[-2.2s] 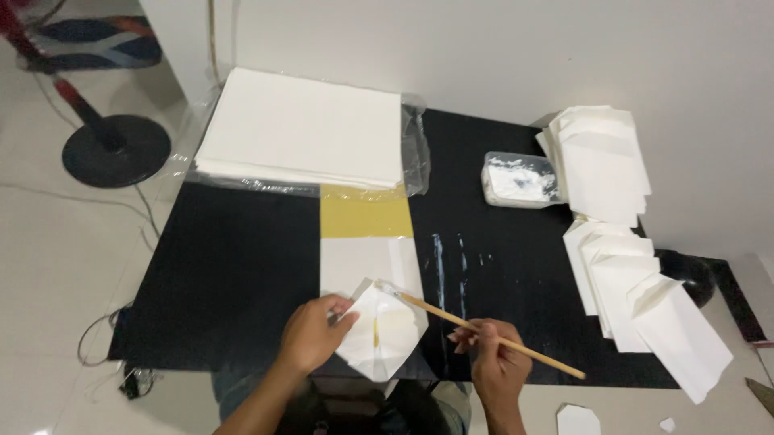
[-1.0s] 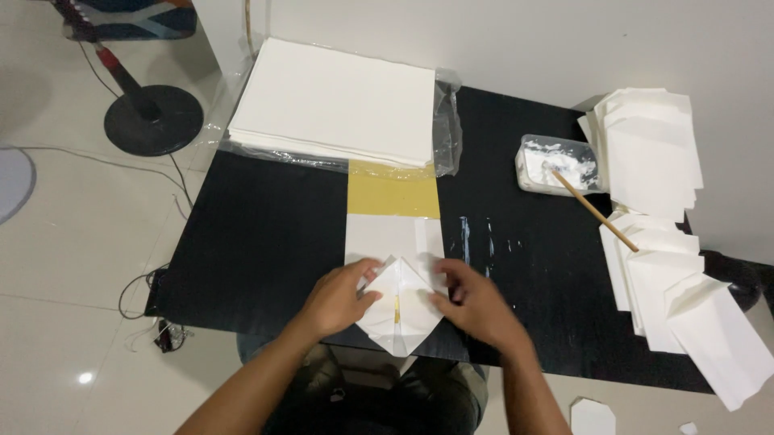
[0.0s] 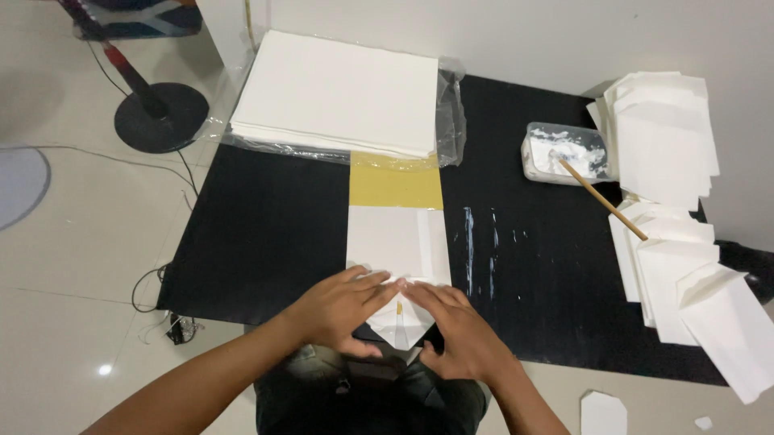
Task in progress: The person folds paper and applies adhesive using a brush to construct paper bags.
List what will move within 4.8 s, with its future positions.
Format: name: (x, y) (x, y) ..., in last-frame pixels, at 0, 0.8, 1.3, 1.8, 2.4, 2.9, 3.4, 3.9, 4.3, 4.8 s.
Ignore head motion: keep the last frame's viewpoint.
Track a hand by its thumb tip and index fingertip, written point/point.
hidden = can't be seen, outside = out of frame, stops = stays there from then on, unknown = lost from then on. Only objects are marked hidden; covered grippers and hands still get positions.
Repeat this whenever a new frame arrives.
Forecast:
wooden glue brush: (600, 198) (600, 198) (600, 198) (631, 174) (605, 281) (542, 333) (528, 343) (517, 344) (524, 360) (521, 362)
left hand: (381, 357)/(401, 283) (388, 334)/(386, 280) (374, 336)/(391, 314) (368, 361)/(383, 331) (391, 336)/(391, 278) (398, 349)/(397, 271) (397, 353)/(404, 269) (403, 352)/(395, 267) (400, 349)/(395, 268) (400, 342)/(386, 278)
right hand: (430, 346)/(402, 286) (418, 333)/(416, 311) (580, 215)/(613, 213) (620, 167)/(614, 172) (632, 272)/(613, 295) (517, 332)/(507, 331) (494, 339)/(488, 343) (498, 340)/(486, 331) (503, 348)/(489, 357) (491, 352)/(483, 357)

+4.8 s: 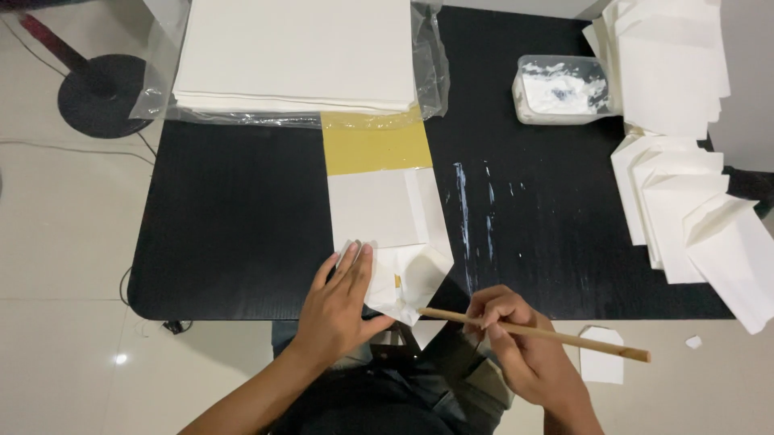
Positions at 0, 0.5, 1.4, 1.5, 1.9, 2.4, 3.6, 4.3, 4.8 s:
wooden glue brush: (526, 331) (668, 247) (684, 108) (656, 107) (650, 146) (559, 283) (545, 277) (510, 252) (526, 258)
left hand: (395, 316)/(371, 252) (384, 323)/(368, 248) (369, 271)/(368, 247) (374, 272)/(372, 245) (380, 313)/(372, 252) (391, 313)/(369, 249) stops
right hand: (493, 323)/(483, 328) (650, 236)/(638, 228) (676, 98)/(665, 99) (642, 96)/(628, 98) (671, 144)/(663, 141) (533, 277)/(525, 272) (518, 275)/(512, 269) (492, 252)/(484, 249) (512, 255)/(509, 244)

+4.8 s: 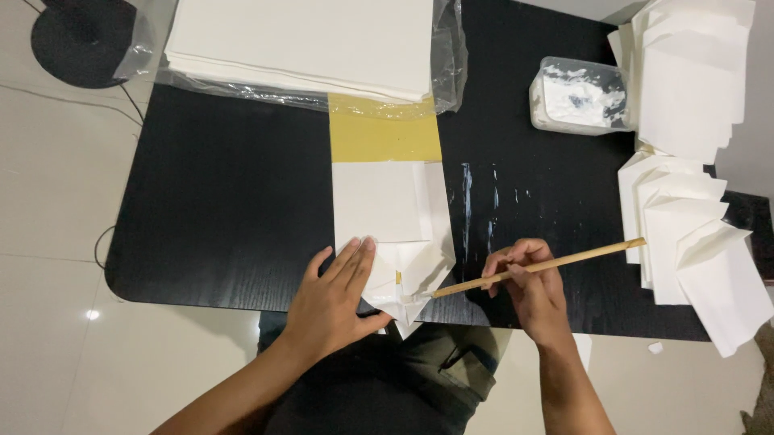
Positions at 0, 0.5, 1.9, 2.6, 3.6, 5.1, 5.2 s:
wooden glue brush: (527, 269) (549, 262) (528, 270) (530, 277) (528, 288) (528, 289) (535, 291)
left hand: (387, 314)/(374, 245) (387, 314)/(374, 246) (397, 318)/(375, 246) (396, 318)/(375, 247) stops
right hand: (514, 266)/(511, 254) (547, 252)/(539, 241) (511, 261)/(508, 256) (515, 267)/(512, 259) (512, 280)/(505, 278) (530, 274)/(520, 274) (535, 280)/(525, 281)

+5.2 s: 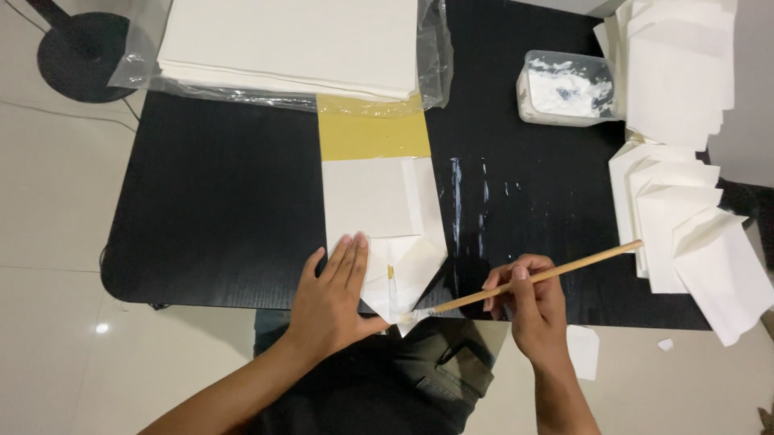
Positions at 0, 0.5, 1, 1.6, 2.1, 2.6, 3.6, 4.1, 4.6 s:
wooden glue brush: (522, 280) (519, 282) (510, 274) (516, 274) (508, 276) (561, 286) (654, 184) (592, 136) (534, 114)
left hand: (390, 319)/(366, 243) (388, 323)/(364, 243) (395, 319)/(363, 241) (399, 322)/(362, 241) (396, 320)/(364, 241) (390, 323)/(365, 242) (396, 314)/(370, 236) (395, 312)/(377, 227) (387, 322)/(387, 229)
right hand: (522, 269)/(513, 271) (517, 270)/(510, 271) (499, 268)/(493, 261) (504, 270)/(497, 262) (497, 271)/(490, 263) (544, 278)/(540, 270) (646, 159)/(647, 154) (577, 124)/(602, 111) (543, 245)/(596, 219)

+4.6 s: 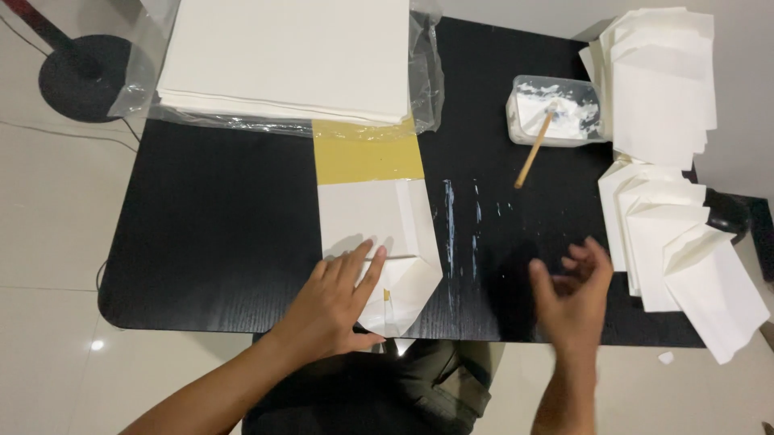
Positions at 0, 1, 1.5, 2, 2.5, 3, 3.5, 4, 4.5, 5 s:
white paper bag: (379, 251) (379, 257) (379, 254) (379, 249) (380, 245) (372, 252) (344, 295) (325, 313) (286, 334) (270, 346)
yellow cardboard template: (368, 152) (368, 152) (368, 152) (368, 152) (368, 152) (368, 152) (357, 180) (367, 204) (336, 255) (329, 269)
left hand: (384, 345)/(383, 253) (374, 337)/(374, 304) (375, 333)/(373, 288) (376, 312)/(371, 256) (387, 292)/(371, 232) (370, 307)/(374, 301) (326, 365)/(340, 346) (286, 391)/(310, 362) (265, 351)/(243, 343) (267, 356)/(258, 365)
right hand: (538, 267)/(588, 241) (410, 346)/(414, 315) (412, 329)/(424, 295) (410, 310)/(422, 272) (397, 296)/(411, 257) (392, 315)/(387, 298) (378, 354)/(374, 352) (371, 201)/(411, 156) (331, 355)/(336, 310) (339, 292)/(398, 221)

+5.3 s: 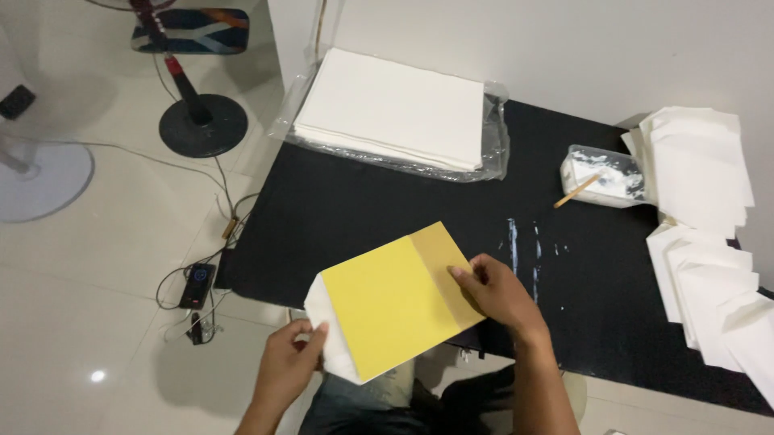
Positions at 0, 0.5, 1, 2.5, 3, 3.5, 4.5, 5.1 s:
white paper bag: (329, 326) (334, 282) (326, 268) (762, 349) (736, 328) (705, 329) (743, 342) (743, 342)
yellow cardboard template: (399, 300) (440, 281) (440, 243) (471, 217) (471, 217) (431, 223) (444, 289) (442, 265)
left hand: (326, 325)/(326, 340) (316, 295)/(310, 306) (265, 255)/(265, 257) (624, 337)/(618, 326) unknown
right hand: (453, 268)/(469, 285) (521, 266)/(524, 276) (476, 184)/(477, 197) outside outside (754, 310)/outside (496, 317)/(517, 300) (455, 286)/(474, 257)

